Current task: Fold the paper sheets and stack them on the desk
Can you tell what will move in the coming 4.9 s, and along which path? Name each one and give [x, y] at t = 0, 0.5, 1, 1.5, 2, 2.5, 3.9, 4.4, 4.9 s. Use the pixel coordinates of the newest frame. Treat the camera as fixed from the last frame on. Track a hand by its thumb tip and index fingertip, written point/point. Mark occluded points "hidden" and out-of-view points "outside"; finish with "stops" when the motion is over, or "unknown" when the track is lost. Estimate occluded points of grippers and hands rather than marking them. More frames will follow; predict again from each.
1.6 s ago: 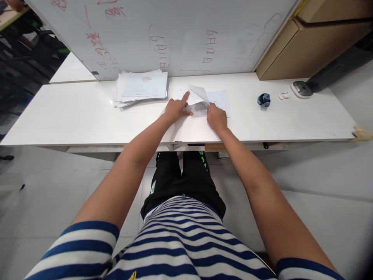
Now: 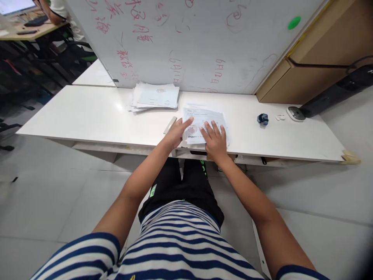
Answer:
beige stapler: [170, 125] [170, 125] [170, 125] [170, 125] [175, 124] [178, 124] [175, 127] [174, 129] [169, 127]
pale blue forms with red stamp: [204, 127] [209, 133] [203, 130] [205, 132] [213, 140] [194, 140] [212, 149] [189, 109] [158, 96]
left hand: [196, 118]/[197, 118] [186, 136]/[187, 130] [190, 137]/[190, 132] [191, 135]/[192, 132] [175, 127]/[176, 121] [181, 114]/[181, 112] [178, 113]/[180, 112] [180, 121]/[182, 114] [181, 120]/[181, 118]
right hand: [208, 138]/[198, 126] [225, 141]/[227, 131] [213, 136]/[215, 131] [212, 138]/[214, 134] [219, 148]/[221, 143] [201, 146]/[202, 142] [220, 154]/[222, 147] [199, 117]/[200, 110] [168, 97]/[175, 93]

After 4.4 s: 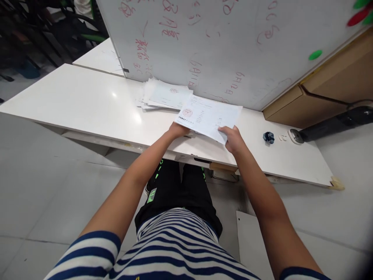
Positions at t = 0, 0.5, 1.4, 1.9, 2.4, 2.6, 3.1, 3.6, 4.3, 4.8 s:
beige stapler: [188, 135] [186, 133] [182, 130] [185, 129] stops
pale blue forms with red stamp: [209, 117] [171, 96] stops
blank white paper sheets: [218, 121] [218, 121] [219, 125] [225, 127] [224, 126] [223, 126] [224, 125] [225, 124] [221, 141] [217, 141]
left hand: [193, 127]/[194, 119] [194, 126]/[193, 123] [203, 136]/[204, 131] [201, 127]/[200, 129] [206, 125]/[207, 118] [206, 132]/[208, 122] [203, 129]/[204, 129] [218, 124]/[216, 116] [202, 138]/[202, 134] [203, 140]/[202, 134]
right hand: [217, 128]/[217, 120] [183, 99]/[190, 96] [215, 131]/[212, 129] [215, 131]/[214, 134] [220, 132]/[216, 125] [220, 130]/[217, 125] [219, 132]/[215, 126] [221, 132]/[218, 124] [233, 145]/[244, 133] [230, 145]/[228, 140]

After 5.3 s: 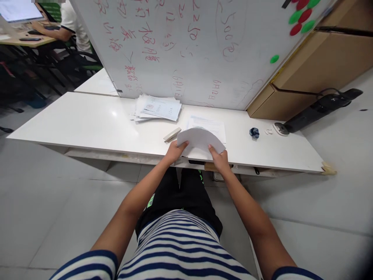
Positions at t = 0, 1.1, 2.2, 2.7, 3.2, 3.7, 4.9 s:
beige stapler: [173, 135] [174, 141] [174, 142] [175, 143] stops
blank white paper sheets: [200, 141] [207, 150] [188, 152] [205, 161] [204, 160] [211, 160] [163, 107]
left hand: [189, 140]/[189, 141] [171, 144]/[173, 139] [179, 133]/[173, 125] [179, 133]/[172, 125] [180, 133]/[173, 125] [180, 133]/[173, 126] [172, 131]/[167, 128]
right hand: [211, 143]/[210, 144] [214, 155]/[215, 154] [195, 159]/[195, 159] [213, 164]/[214, 165] [212, 165]/[215, 164] [219, 165]/[222, 162] [193, 130]/[197, 122]

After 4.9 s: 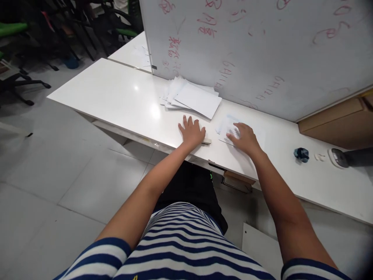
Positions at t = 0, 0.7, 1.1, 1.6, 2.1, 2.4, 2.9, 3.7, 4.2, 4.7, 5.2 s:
printed sheets with QR code: [238, 132] [244, 134] [245, 133] [248, 136] [250, 137] [252, 136] [251, 134] [248, 131] [255, 130] [224, 176] [240, 181]
left hand: [204, 127]/[198, 122] [223, 130]/[218, 125] unknown
right hand: [227, 132]/[234, 123] [243, 140]/[240, 141] [246, 142]/[242, 140] [240, 140]/[240, 138] [241, 140]/[237, 140] [238, 140]/[238, 141] [245, 141]/[241, 140] [239, 140]/[246, 131] [249, 154]/[251, 137] [219, 196]/[216, 183] [254, 193]/[250, 184]

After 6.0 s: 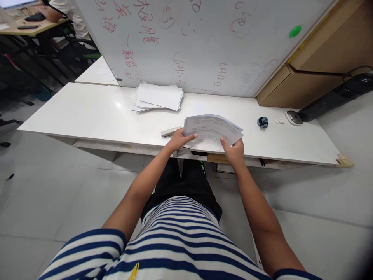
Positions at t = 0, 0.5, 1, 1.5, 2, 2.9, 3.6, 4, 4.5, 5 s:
printed sheets with QR code: [212, 130] [213, 134] [215, 137] [205, 131] [204, 134] [193, 136] [194, 137] [194, 137] [212, 141] [202, 112]
left hand: [197, 136]/[196, 132] [199, 139]/[198, 135] [172, 117]/[173, 114] [169, 121]/[166, 117] [169, 122]/[168, 118] [173, 125]/[170, 120] [172, 125]/[169, 119] [173, 125]/[171, 120] [167, 120]/[167, 120] [169, 121]/[168, 122]
right hand: [221, 138]/[226, 132] [222, 140]/[223, 137] [222, 144]/[225, 141] [213, 136]/[217, 133] [212, 139]/[215, 136] [201, 140]/[202, 135] [201, 140]/[202, 135] [201, 140]/[202, 134] [221, 145]/[224, 142] [210, 121]/[215, 117]

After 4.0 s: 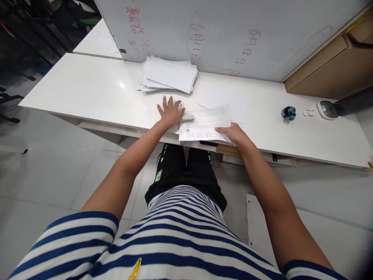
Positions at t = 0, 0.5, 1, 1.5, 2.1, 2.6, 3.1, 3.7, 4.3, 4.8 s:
printed sheets with QR code: [206, 124] [228, 130] [220, 95] [171, 73] stops
white and pale blue sheets: [224, 99] [224, 99] [224, 99] [224, 99] [223, 100] [222, 132] [212, 152] [220, 149] [217, 145] [217, 141]
left hand: [183, 108]/[181, 103] [178, 103]/[177, 103] [179, 104]/[178, 104] [178, 106]/[179, 106] [177, 105]/[178, 105] [190, 133]/[190, 130] [192, 146]/[192, 148] [192, 145]/[194, 146] [192, 149]/[191, 151] [194, 151]/[194, 151]
right hand: [214, 128]/[216, 122] [237, 135]/[241, 132] [228, 106]/[234, 101] [200, 80]/[204, 72] [221, 112]/[220, 110] [221, 150]/[219, 138] [213, 169]/[214, 155] [240, 153]/[235, 154] [241, 150]/[237, 154] [238, 146]/[234, 149]

